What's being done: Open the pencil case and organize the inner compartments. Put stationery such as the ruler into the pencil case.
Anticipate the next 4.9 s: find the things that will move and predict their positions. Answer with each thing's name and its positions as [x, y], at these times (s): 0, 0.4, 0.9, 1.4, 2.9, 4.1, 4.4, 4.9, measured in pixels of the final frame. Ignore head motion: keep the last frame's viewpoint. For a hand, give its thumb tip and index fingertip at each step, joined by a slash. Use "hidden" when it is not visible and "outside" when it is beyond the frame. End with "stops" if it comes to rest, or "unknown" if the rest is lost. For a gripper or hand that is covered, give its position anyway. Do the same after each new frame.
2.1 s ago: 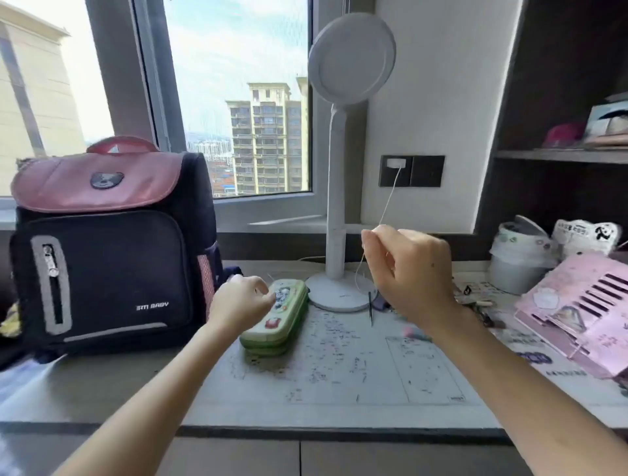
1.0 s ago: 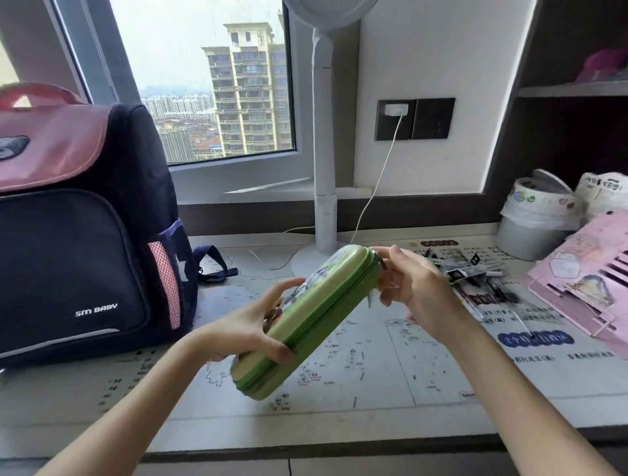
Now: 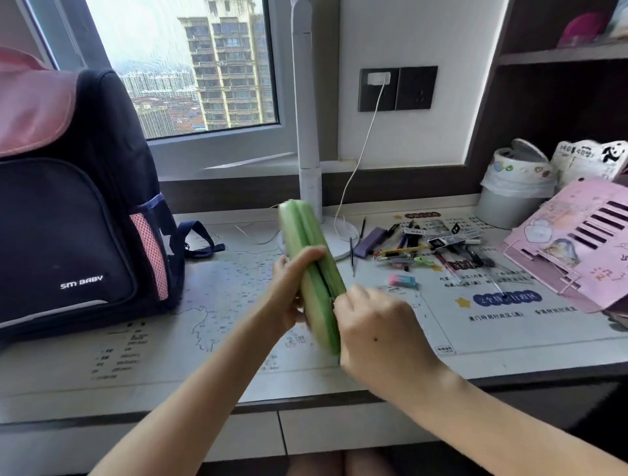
green zippered pencil case: [312, 275] [325, 284] [353, 322] [334, 312] stops
clear triangle ruler: hidden hidden hidden hidden [358, 324] [348, 339] stops
left hand: [330, 252]/[317, 260] [331, 246]/[342, 274] [363, 350]/[376, 281] [326, 255]/[327, 251] [320, 348]/[350, 315] [357, 256]/[362, 248] [370, 258]/[377, 252] [367, 257]/[374, 252]
right hand: [366, 316]/[354, 327] [391, 317]/[375, 330] [387, 331]/[391, 280] [441, 275]/[438, 266] [376, 336]/[376, 329] [443, 253]/[467, 250] [459, 255]/[464, 262] [475, 265]/[468, 266]

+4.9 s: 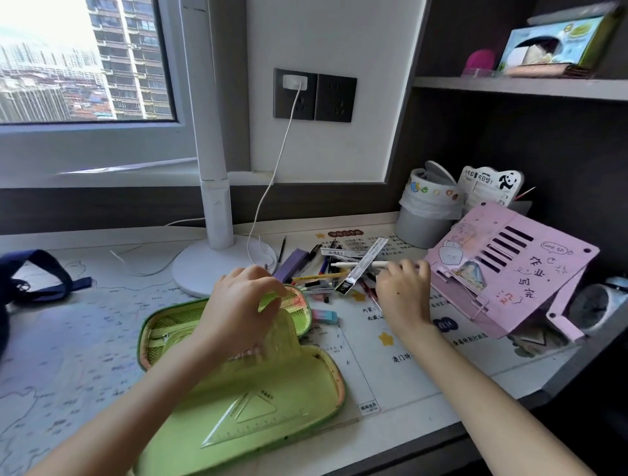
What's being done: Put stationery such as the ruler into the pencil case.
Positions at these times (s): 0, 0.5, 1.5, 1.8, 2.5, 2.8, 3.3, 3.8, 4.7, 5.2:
green zippered pencil case: [240, 378] [237, 380] [231, 378] [235, 378] [227, 382] [233, 381] [235, 376] [229, 377] [232, 378] [224, 380]
clear plastic protractor: hidden [376, 287] [200, 420] [220, 415] [217, 417] [217, 417] [217, 417] [217, 417] hidden hidden
clear folding ruler: hidden hidden hidden hidden hidden hidden [382, 253] [346, 233] [230, 408] [214, 418]
left hand: [280, 297]/[288, 290] [249, 309]/[256, 301] [180, 391]/[198, 396] [198, 432]/[187, 422] [224, 356]/[223, 345] [262, 314]/[265, 306] [268, 297]/[271, 294] [210, 320]/[214, 320] [112, 348]/[137, 343] [193, 367]/[191, 355]
right hand: [398, 293]/[391, 296] [393, 272]/[385, 287] [228, 433]/[221, 417] [283, 383]/[278, 372] [388, 294]/[382, 290] [376, 277]/[394, 277] [375, 269]/[388, 267] [357, 267]/[362, 267] [253, 375]/[251, 379] [250, 394]/[266, 388]

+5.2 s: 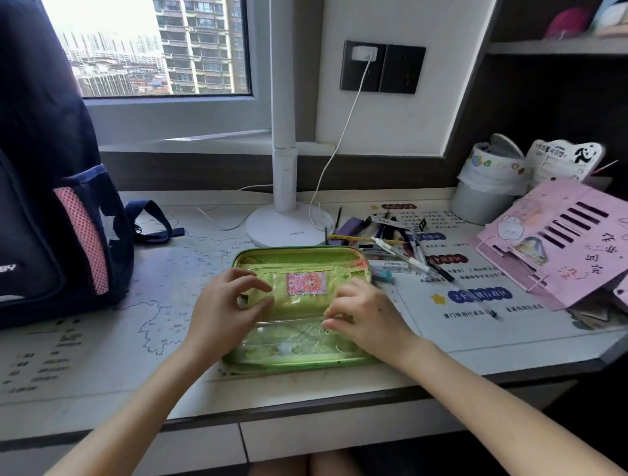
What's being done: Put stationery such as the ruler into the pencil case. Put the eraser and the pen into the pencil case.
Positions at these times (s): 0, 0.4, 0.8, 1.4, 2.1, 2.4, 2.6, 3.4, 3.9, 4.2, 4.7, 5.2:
green zippered pencil case: [299, 309] [303, 310] [305, 308] [305, 312] [310, 320] [312, 318] stops
purple rectangular box: [348, 231] [348, 231] [348, 231] [348, 231] [348, 231] [344, 231] [345, 234] [352, 212] [310, 230] [278, 253] [293, 286] [293, 286]
thin black pen refill: [326, 236] [326, 236] [326, 236] [326, 236] [326, 236] [326, 236] [326, 236] [326, 236] [326, 236] [326, 236] [326, 236] [326, 207]
left hand: [275, 296]/[272, 287] [293, 273]/[292, 260] [290, 299]/[296, 298] [242, 253]/[243, 252] [240, 265]/[244, 264] [241, 265]/[244, 264] [243, 267]/[244, 266] [277, 274]/[275, 272] [280, 278]/[269, 279] [273, 265]/[265, 267] [270, 264]/[266, 270] [265, 249]/[265, 257]
right hand: [319, 323]/[331, 321] [361, 313]/[343, 308] [384, 253]/[381, 246] [248, 271]/[272, 272] [363, 262]/[348, 263] [354, 223]/[351, 221] [353, 241]/[339, 227] [352, 226]/[354, 210] [313, 224]/[305, 228] [286, 256]/[287, 245] [328, 219]/[340, 240] [323, 204]/[321, 216]

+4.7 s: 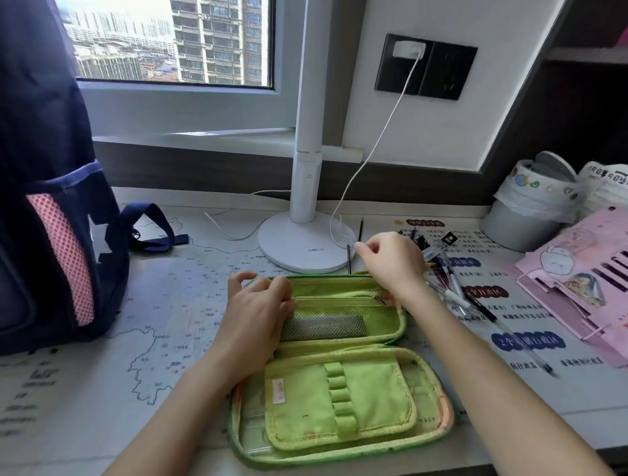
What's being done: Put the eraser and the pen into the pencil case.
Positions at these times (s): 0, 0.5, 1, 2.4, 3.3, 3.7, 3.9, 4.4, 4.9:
green zippered pencil case: [337, 365] [338, 365] [336, 369] [336, 355] [328, 346] [328, 345] [329, 350] [332, 356] [332, 357]
thin black pen refill: [349, 259] [357, 227] [345, 262] [299, 307] hidden hidden hidden hidden hidden
bunch of black pen refills: hidden hidden hidden hidden [372, 244] [378, 240] [369, 219] [304, 297] [311, 305]
left hand: [290, 294]/[285, 300] [285, 276]/[283, 284] [290, 295]/[288, 296] [293, 272]/[297, 278] [292, 273]/[292, 282] stops
right hand: [356, 239]/[370, 265] [353, 223]/[350, 237] [339, 262]/[338, 266] [374, 231]/[374, 241] [380, 246]/[379, 246] [396, 240]/[389, 239] [370, 225]/[368, 226] [354, 322]/[340, 316] [419, 238]/[428, 240]

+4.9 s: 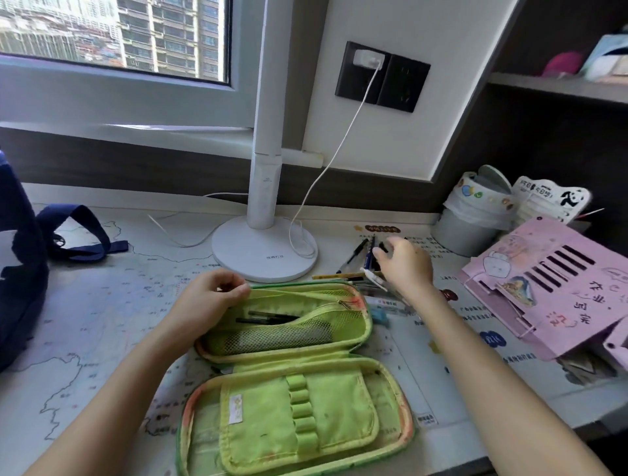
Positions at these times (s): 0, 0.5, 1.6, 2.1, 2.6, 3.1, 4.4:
green zippered pencil case: [292, 373] [289, 367] [252, 404] stops
black pencil lead case: [387, 249] [406, 239] [223, 338] stops
white labeled refill pack: [386, 303] [386, 303] [332, 297] [349, 301] [343, 263] [222, 322] [239, 325]
left hand: [252, 285]/[251, 296] [250, 286]/[249, 295] [212, 301]/[212, 309] [212, 302]/[212, 312] stops
right hand: [379, 245]/[387, 247] [426, 244]/[421, 249] [337, 287]/[331, 284] [377, 298]/[376, 295] [371, 276]/[371, 278] [282, 348]/[268, 349] [367, 298]/[365, 293]

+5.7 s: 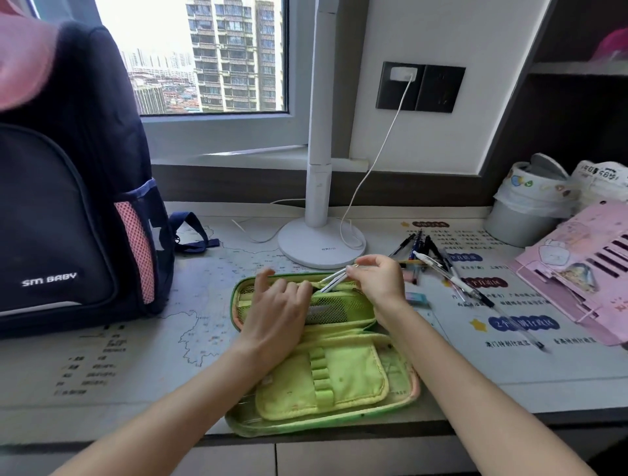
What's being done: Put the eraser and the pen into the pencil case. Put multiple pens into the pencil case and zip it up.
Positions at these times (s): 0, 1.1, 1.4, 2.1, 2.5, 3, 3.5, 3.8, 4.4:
white pen: [444, 273] [444, 273] [444, 273] [444, 273] [444, 273] [444, 273] [444, 273] [441, 270] [344, 337]
left hand: [293, 302]/[300, 307] [355, 293]/[350, 288] [365, 284]/[359, 281] [360, 284]/[351, 280] [357, 285]/[350, 278] [294, 293]/[300, 292] [243, 303]/[244, 294] [301, 324]/[309, 294] [320, 333]/[325, 322]
right hand: [342, 268]/[353, 262] [371, 286]/[369, 284] [370, 282]/[367, 285] [373, 284]/[368, 285] [374, 285]/[371, 283] [376, 285]/[371, 283] [391, 279]/[386, 284] [459, 284]/[468, 285] [353, 338]/[349, 336]

